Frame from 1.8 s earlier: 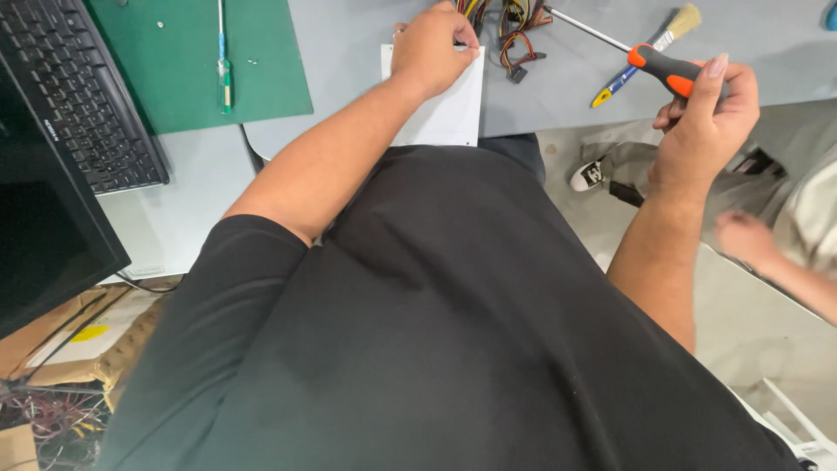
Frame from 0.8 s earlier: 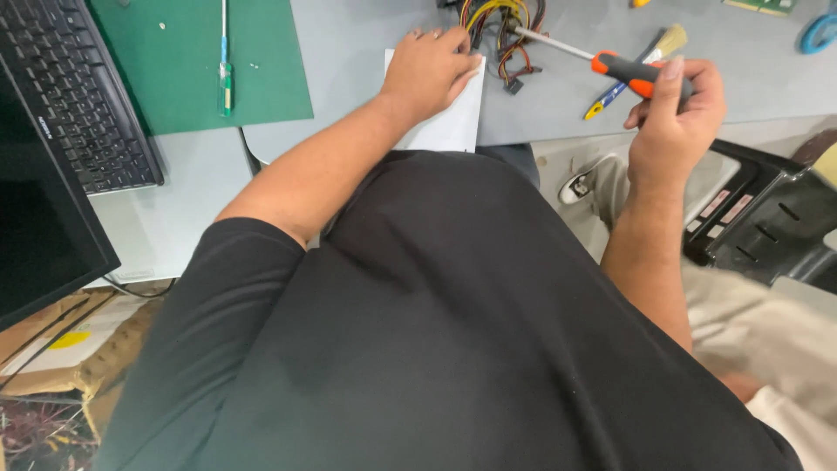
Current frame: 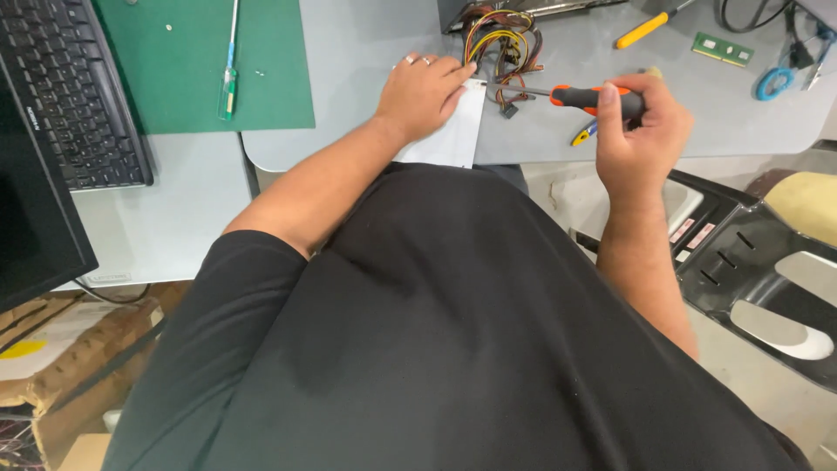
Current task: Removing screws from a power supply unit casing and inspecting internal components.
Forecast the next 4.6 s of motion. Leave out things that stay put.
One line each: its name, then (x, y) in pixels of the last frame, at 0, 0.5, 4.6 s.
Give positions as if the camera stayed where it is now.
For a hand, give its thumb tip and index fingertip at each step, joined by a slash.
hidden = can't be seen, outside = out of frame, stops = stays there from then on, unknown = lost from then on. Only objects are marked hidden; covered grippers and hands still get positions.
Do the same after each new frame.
orange and black screwdriver: (573, 97) (545, 87) hidden
right hand: (610, 89)/(607, 92) (561, 81)/(569, 74) unknown

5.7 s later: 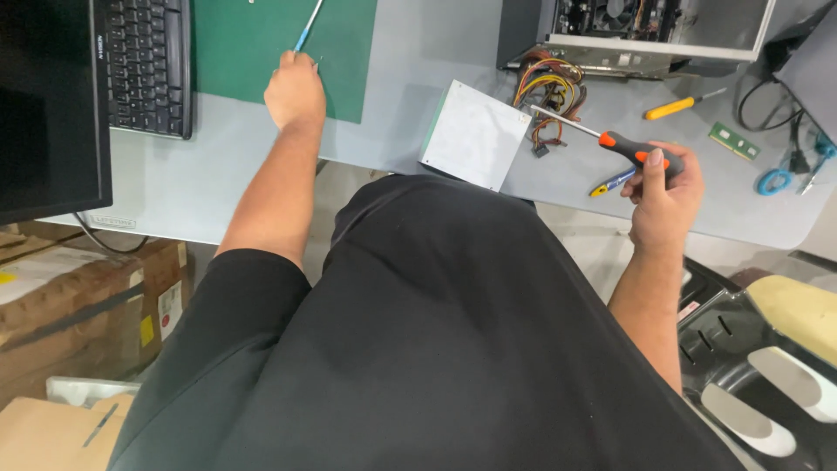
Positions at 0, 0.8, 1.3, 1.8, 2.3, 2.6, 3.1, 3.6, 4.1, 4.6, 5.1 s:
orange and black screwdriver: (621, 145) (573, 130) (566, 121) (565, 124) (555, 133) (539, 146) (504, 173) (480, 173) (458, 167) (445, 152) (441, 144)
small metal screw: hidden hidden (452, 62) (448, 63) (453, 71) (433, 98) (433, 165) (414, 170) hidden hidden hidden
left hand: (311, 70)/(308, 72) (414, 61)/(417, 63) (439, 55)/(446, 71) (443, 55)/(445, 69) (445, 69)/(446, 86) (451, 151)/(442, 158) (419, 166)/(434, 149) (421, 170)/(429, 153) (432, 182)/(431, 155) (447, 166)/(437, 155) (429, 157)/(426, 153)
right hand: (655, 149)/(649, 150) (622, 137)/(607, 132) (611, 138)/(601, 128) (597, 150)/(607, 129) (595, 148)/(585, 144) (580, 154)/(568, 155) (523, 173)/(532, 167) (494, 175)/(504, 164) (457, 172)/(483, 155) (421, 161)/(486, 151) unknown

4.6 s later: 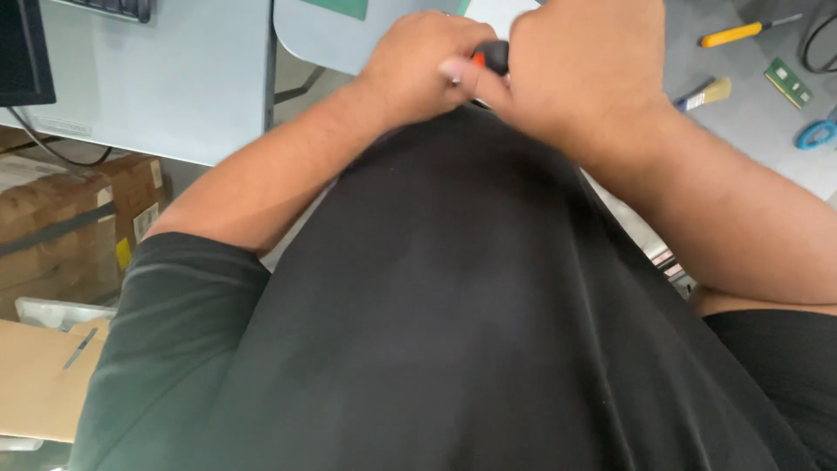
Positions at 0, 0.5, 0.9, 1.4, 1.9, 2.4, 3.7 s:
orange and black screwdriver: (489, 58) (487, 45) (487, 55) (473, 73) (468, 70) (487, 55) (467, 78)
left hand: (486, 78)/(477, 62) (468, 63)/(466, 57) (472, 64)/(472, 59) (465, 83)/(491, 64) (478, 80)/(470, 70) (463, 69)/(494, 47) (460, 95)/(475, 85)

